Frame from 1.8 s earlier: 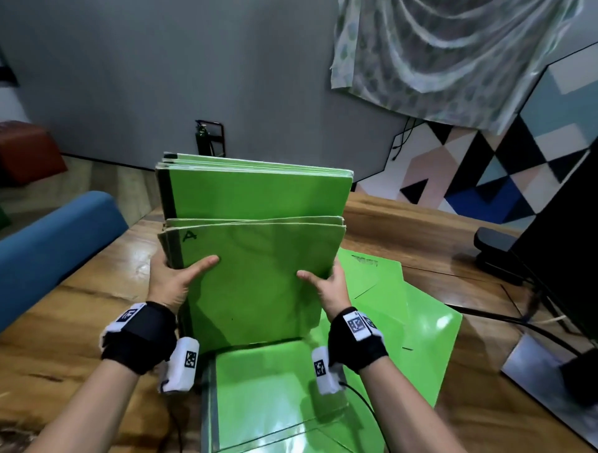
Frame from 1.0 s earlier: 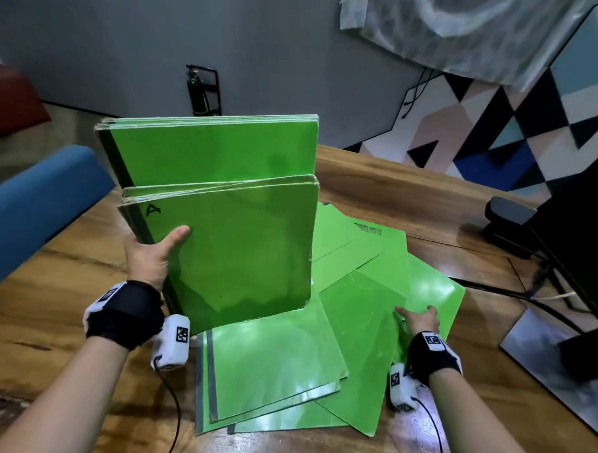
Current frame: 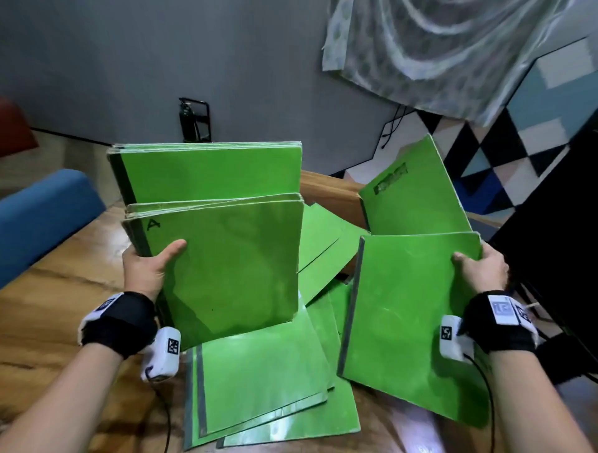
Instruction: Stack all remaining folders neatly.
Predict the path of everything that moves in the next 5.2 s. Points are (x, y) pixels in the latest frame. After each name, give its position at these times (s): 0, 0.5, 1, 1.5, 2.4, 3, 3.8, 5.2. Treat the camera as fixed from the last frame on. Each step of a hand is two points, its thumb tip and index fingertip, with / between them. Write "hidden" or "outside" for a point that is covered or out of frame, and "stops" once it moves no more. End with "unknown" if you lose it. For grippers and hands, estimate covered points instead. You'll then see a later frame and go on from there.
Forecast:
thick stack of green folders: (217, 241) (219, 241) (173, 239) (231, 250) (222, 247) (215, 234) (215, 235) (223, 240)
green folder pair with black scribble: (413, 285) (431, 182) (277, 160) (237, 279) hidden hidden hidden hidden
plain green folder pair: (408, 301) (408, 301) (408, 301) (408, 301) (408, 301) (386, 304) (352, 282) (449, 132)
left hand: (183, 239)/(172, 242) (186, 235)/(173, 236) (187, 235)/(172, 235) (191, 253)/(171, 233) (180, 239)/(164, 231) (185, 227)/(162, 215) (180, 223)/(154, 216) (189, 229)/(173, 220)
right hand: (456, 252)/(467, 241) (506, 212)/(509, 193) (342, 212)/(350, 198) (280, 256)/(296, 225) (257, 269)/(293, 240) (386, 323)/(425, 335) (342, 301)/(351, 307) (491, 184)/(510, 176)

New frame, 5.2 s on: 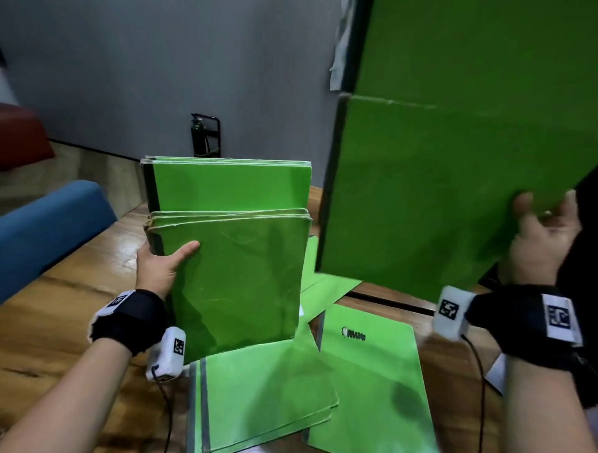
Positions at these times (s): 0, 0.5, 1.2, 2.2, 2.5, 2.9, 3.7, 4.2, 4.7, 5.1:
thick stack of green folders: (230, 254) (181, 214) (240, 264) (230, 258) (225, 257) (226, 261) (196, 258) (209, 261) (194, 262) (217, 262)
plain green folder pair: (453, 154) (258, 274) (247, 302) hidden hidden hidden hidden hidden hidden hidden
green folders labelled HR and ADMIN: (263, 392) (263, 392) (263, 392) (256, 395) (255, 395) (253, 399) (330, 329) (369, 289) (350, 212) (227, 295)
left hand: (197, 242)/(183, 233) (190, 256)/(180, 244) (197, 246)/(171, 225) (191, 245)/(175, 235) (187, 243)/(168, 237) (188, 247)/(165, 237) (160, 240)/(135, 236) (173, 239)/(144, 229) (176, 236)/(150, 228) (181, 267)/(160, 251)
right hand: (495, 206)/(514, 199) (290, 256)/(325, 242) (278, 273)/(309, 261) (297, 356)/(313, 351) (298, 353)/(314, 351) (297, 354)/(310, 355) (371, 306)/(379, 294) (420, 293)/(419, 288) (399, 255)/(396, 244) (261, 271)/(295, 246)

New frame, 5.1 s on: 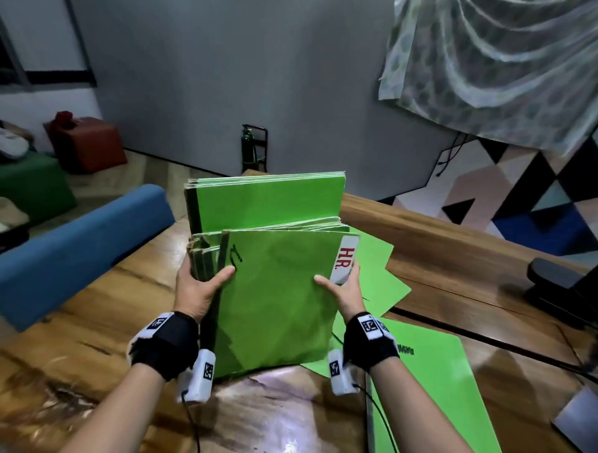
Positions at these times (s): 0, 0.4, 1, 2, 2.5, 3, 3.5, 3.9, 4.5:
thick stack of green folders: (266, 266) (270, 273) (258, 259) (263, 242) (257, 255) (259, 258) (257, 259) (256, 258) (211, 223)
green folders labelled HR and ADMIN: (278, 299) (279, 304) (263, 290) (268, 269) (266, 285) (265, 291) (262, 289) (262, 288) hidden
green folder pair with grey spines: (377, 273) (377, 273) (377, 273) (364, 271) (392, 284) (467, 210) (457, 207) (442, 206) (324, 255)
left hand: (235, 269)/(218, 252) (230, 266)/(214, 255) (218, 251)/(205, 242) (226, 239)/(207, 236) (222, 242)/(207, 233) (227, 241)/(208, 234) (226, 237)/(202, 225) (227, 236)/(201, 224) (216, 240)/(195, 227)
right hand: (307, 278)/(341, 256) (311, 271)/(331, 265) (339, 258)/(339, 265) (358, 294)/(374, 313) (408, 293)/(417, 301) (493, 276)/(494, 289) (502, 269)/(497, 272) (489, 266)/(483, 267) (361, 281)/(367, 296)

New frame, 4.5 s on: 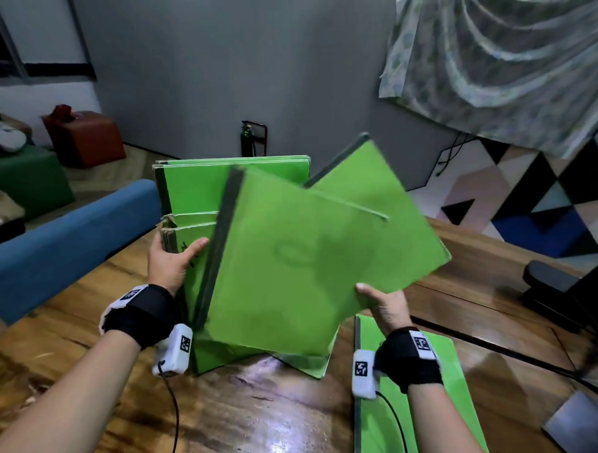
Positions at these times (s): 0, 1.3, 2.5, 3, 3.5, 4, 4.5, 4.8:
thick stack of green folders: (198, 219) (252, 271) (200, 245) (208, 234) (201, 236) (204, 241) (203, 246) (199, 245)
green folder pair with grey spines: (313, 254) (253, 304) hidden hidden hidden hidden hidden hidden
fanned green folders with dark spines: (310, 362) (310, 362) (310, 362) (301, 289) (313, 294) (353, 348) (363, 370) (368, 383)
green folder with small black marking: (411, 397) (411, 397) (411, 397) (411, 397) (411, 397) (411, 397) (411, 397) outside
left hand: (203, 237)/(182, 223) (207, 274)/(185, 250) (161, 236)/(136, 232) (172, 226)/(151, 225) (165, 229)/(161, 239) (165, 228)/(146, 231) stops
right hand: (350, 282)/(356, 297) (295, 282)/(310, 267) (316, 309)/(337, 311) (322, 295)/(358, 292) (343, 296)/(362, 303) (407, 371)/(427, 389) unknown

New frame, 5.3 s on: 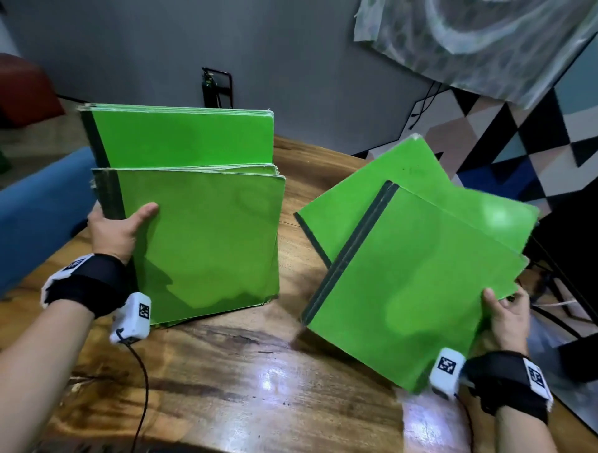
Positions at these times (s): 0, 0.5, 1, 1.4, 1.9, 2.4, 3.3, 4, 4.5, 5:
thick stack of green folders: (192, 215) (157, 246) (206, 217) (288, 231) (393, 252) (390, 260) (391, 264) (395, 262) (392, 262) (390, 254)
fanned green folders with dark spines: (411, 271) (253, 163) (196, 227) (274, 235) (401, 263) (400, 287) hidden hidden hidden hidden
green folder with small black marking: (491, 219) (362, 97) hidden hidden hidden hidden hidden hidden hidden hidden
left hand: (154, 200)/(132, 203) (152, 200)/(133, 202) (151, 221)/(143, 222) (244, 221)/(224, 211) (361, 224)/(339, 192) (341, 281)/(329, 243) (328, 214)/(338, 186) (360, 234)/(346, 190) (355, 248)/(346, 208) (350, 242)/(332, 187)
right hand: (492, 280)/(507, 283) (354, 204)/(374, 198) (256, 226)/(273, 203) (333, 238)/(353, 232) (434, 292)/(454, 272) (432, 283)/(456, 271) (481, 258)/(490, 247) (469, 267)/(463, 257) (440, 288)/(449, 275) (427, 288)/(456, 266)

